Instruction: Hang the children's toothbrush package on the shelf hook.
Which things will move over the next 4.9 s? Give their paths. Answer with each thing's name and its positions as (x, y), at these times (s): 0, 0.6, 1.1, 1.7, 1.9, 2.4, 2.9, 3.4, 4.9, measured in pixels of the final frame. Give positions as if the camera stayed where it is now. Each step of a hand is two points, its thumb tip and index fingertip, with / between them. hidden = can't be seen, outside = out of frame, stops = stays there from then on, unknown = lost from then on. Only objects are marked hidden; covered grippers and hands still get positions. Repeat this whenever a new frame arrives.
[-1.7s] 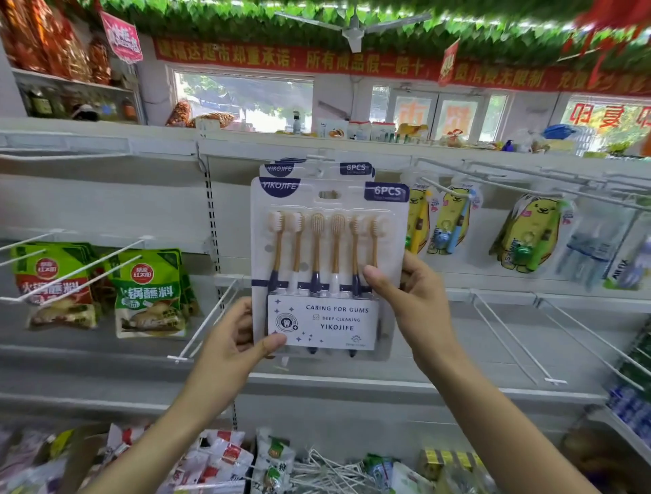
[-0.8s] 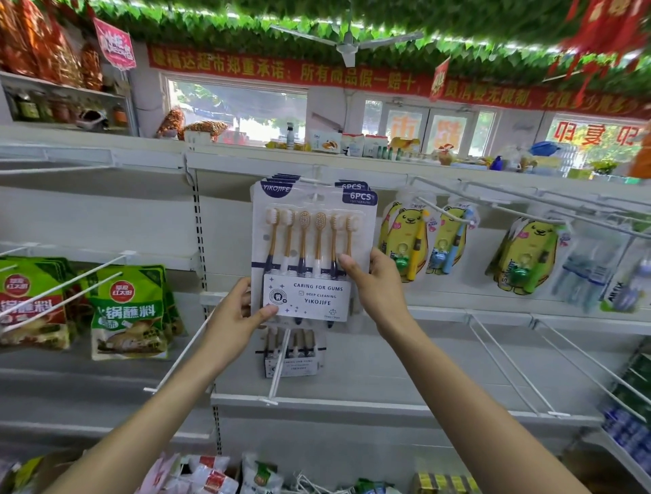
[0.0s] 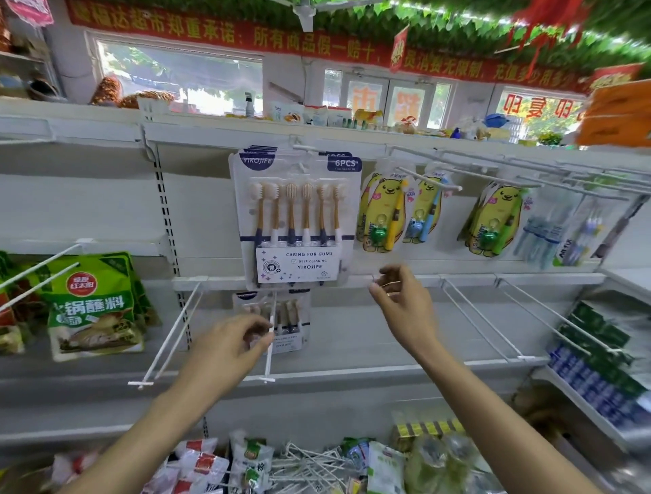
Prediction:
left hand: (275, 334)/(273, 326) (430, 383)/(430, 340) outside/(646, 414) outside outside outside outside outside outside
right hand: (369, 282)/(378, 272) (500, 396)/(500, 350) outside outside outside outside outside outside outside

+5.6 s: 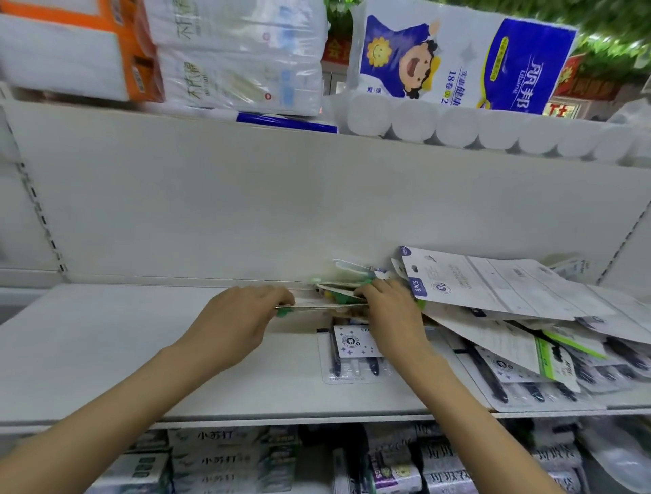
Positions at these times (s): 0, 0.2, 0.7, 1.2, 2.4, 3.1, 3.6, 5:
yellow bear children's toothbrush pack: (334, 292) (320, 298) (314, 304) (340, 237) outside hidden hidden hidden
yellow bear children's toothbrush pack: (320, 306) (317, 311) (314, 319) (324, 323) outside hidden outside hidden
left hand: (273, 304)/(290, 297) (272, 315)/(293, 273) (290, 320)/(288, 306) (318, 342)/(306, 306) outside unknown
right hand: (385, 324)/(363, 303) (379, 329)/(349, 300) (355, 315)/(344, 290) (326, 333)/(338, 296) outside unknown

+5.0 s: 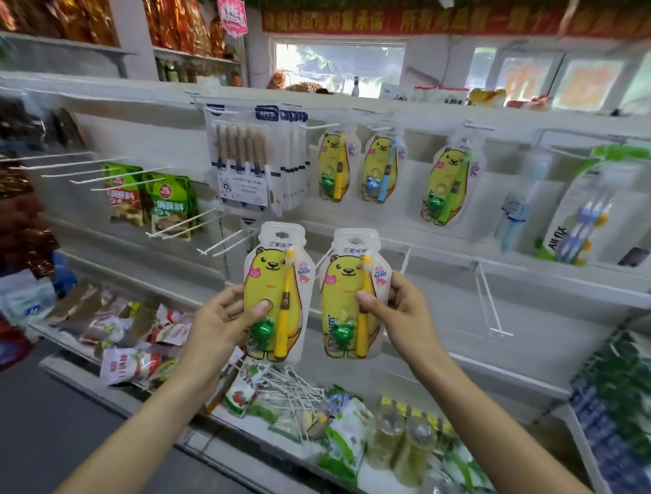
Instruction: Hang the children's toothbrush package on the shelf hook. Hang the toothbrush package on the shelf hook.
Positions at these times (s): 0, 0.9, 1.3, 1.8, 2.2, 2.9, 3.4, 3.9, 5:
yellow bear children's toothbrush pack: (278, 293) (284, 174) (288, 165) (293, 167) (321, 160) (329, 158) (304, 146) (304, 146) hidden
yellow bear children's toothbrush pack: (353, 295) (346, 244) (332, 241) (321, 242) (330, 244) (346, 249) (313, 212) (287, 174) (329, 161)
left hand: (267, 306)/(264, 289) (276, 181)/(275, 171) (283, 177)/(282, 170) (293, 177)/(292, 173) (319, 166)/(320, 165) (324, 182)/(320, 173) (305, 254)/(314, 250) (286, 228)/(291, 216) (325, 195)/(327, 190)
right hand: (359, 295)/(362, 278) (357, 250)/(360, 236) (347, 250)/(351, 236) (335, 251)/(344, 242) (345, 256)/(351, 246) (360, 261)/(369, 249) (332, 219)/(334, 208) (301, 175)/(302, 164) (340, 158)/(343, 156)

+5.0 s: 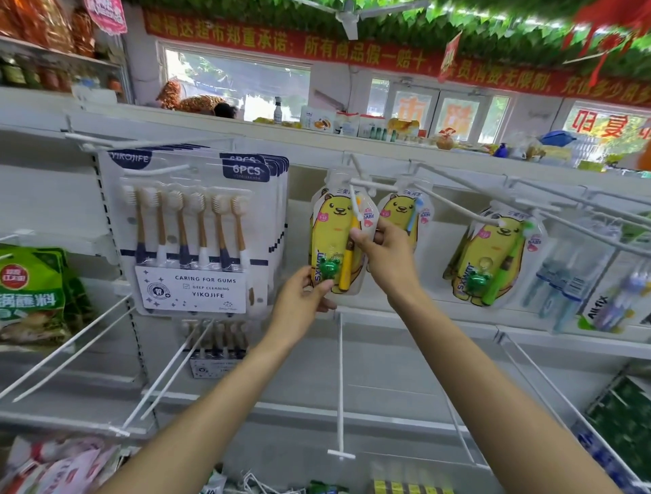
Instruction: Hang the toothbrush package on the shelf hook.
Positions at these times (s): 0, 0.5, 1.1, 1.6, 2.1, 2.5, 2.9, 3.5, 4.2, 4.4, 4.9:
left hand: (329, 281)/(330, 271) (329, 311)/(333, 316) (458, 451)/(465, 401) outside outside outside outside outside outside outside outside
right hand: (354, 229)/(353, 223) (377, 277)/(382, 279) (544, 483)/(553, 438) outside unknown

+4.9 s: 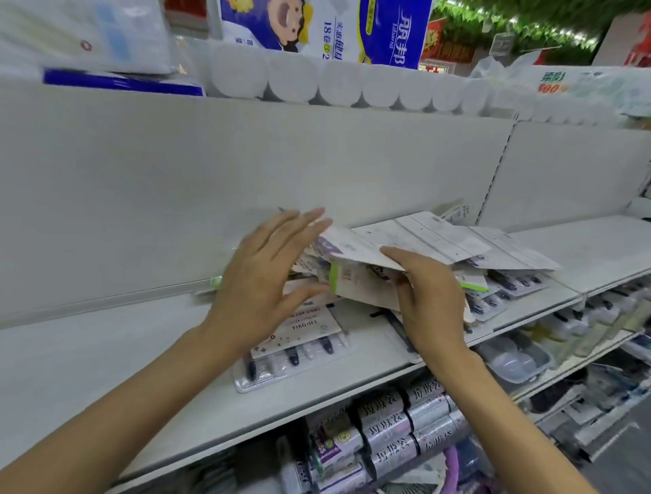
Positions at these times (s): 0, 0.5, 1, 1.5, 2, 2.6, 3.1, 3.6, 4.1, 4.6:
white six-pack of toothbrushes: (351, 247) (277, 240) (256, 262) (235, 262) (162, 289) hidden hidden hidden hidden hidden
white six-pack of toothbrushes: (397, 239) (397, 239) (391, 249) (384, 249) (376, 231) (32, 420) hidden hidden hidden hidden
left hand: (332, 278)/(323, 218) (261, 297)/(246, 262) (225, 310)/(215, 281) (195, 316)/(184, 280) (114, 370)/(97, 328) unknown
right hand: (405, 279)/(387, 251) (327, 283)/(330, 266) (431, 292)/(411, 261) (430, 274)/(404, 250) (411, 240)/(410, 235) outside unknown

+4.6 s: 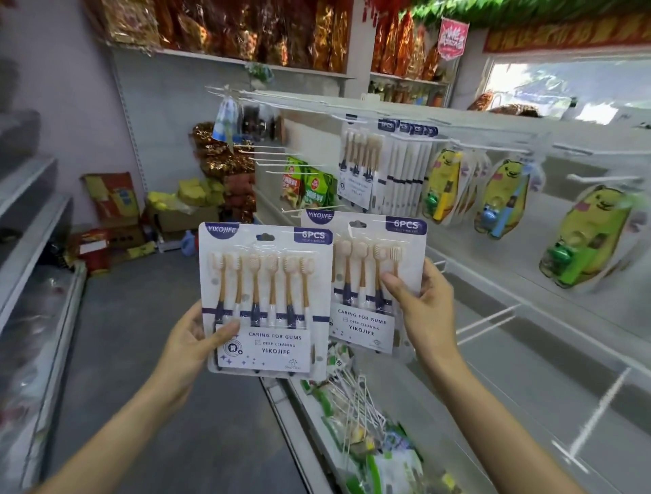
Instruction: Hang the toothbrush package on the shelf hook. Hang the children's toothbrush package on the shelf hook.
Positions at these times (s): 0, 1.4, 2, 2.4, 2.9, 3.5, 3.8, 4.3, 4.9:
white six-pack of toothbrushes: (265, 300) (265, 204) (290, 200) (297, 190) (313, 176) (329, 160) (343, 163) stops
white six-pack of toothbrushes: (368, 285) (323, 156) (353, 153) (338, 139) (338, 139) hidden hidden hidden hidden
left hand: (242, 328)/(234, 298) (245, 211)/(265, 209) (274, 208)/(287, 204) (279, 198)/(296, 197) (291, 205)/(300, 198) (306, 190)/(312, 179) (321, 194)/(326, 183) (318, 194)/(325, 198) (334, 236)/(347, 220)
right hand: (385, 276)/(392, 250) (335, 155)/(342, 144) (361, 158)/(370, 156) (348, 158)/(363, 153) (328, 176)/(340, 161) (343, 152)/(355, 141) (356, 154)/(363, 145) (355, 163)/(369, 172) (370, 254)/(388, 240)

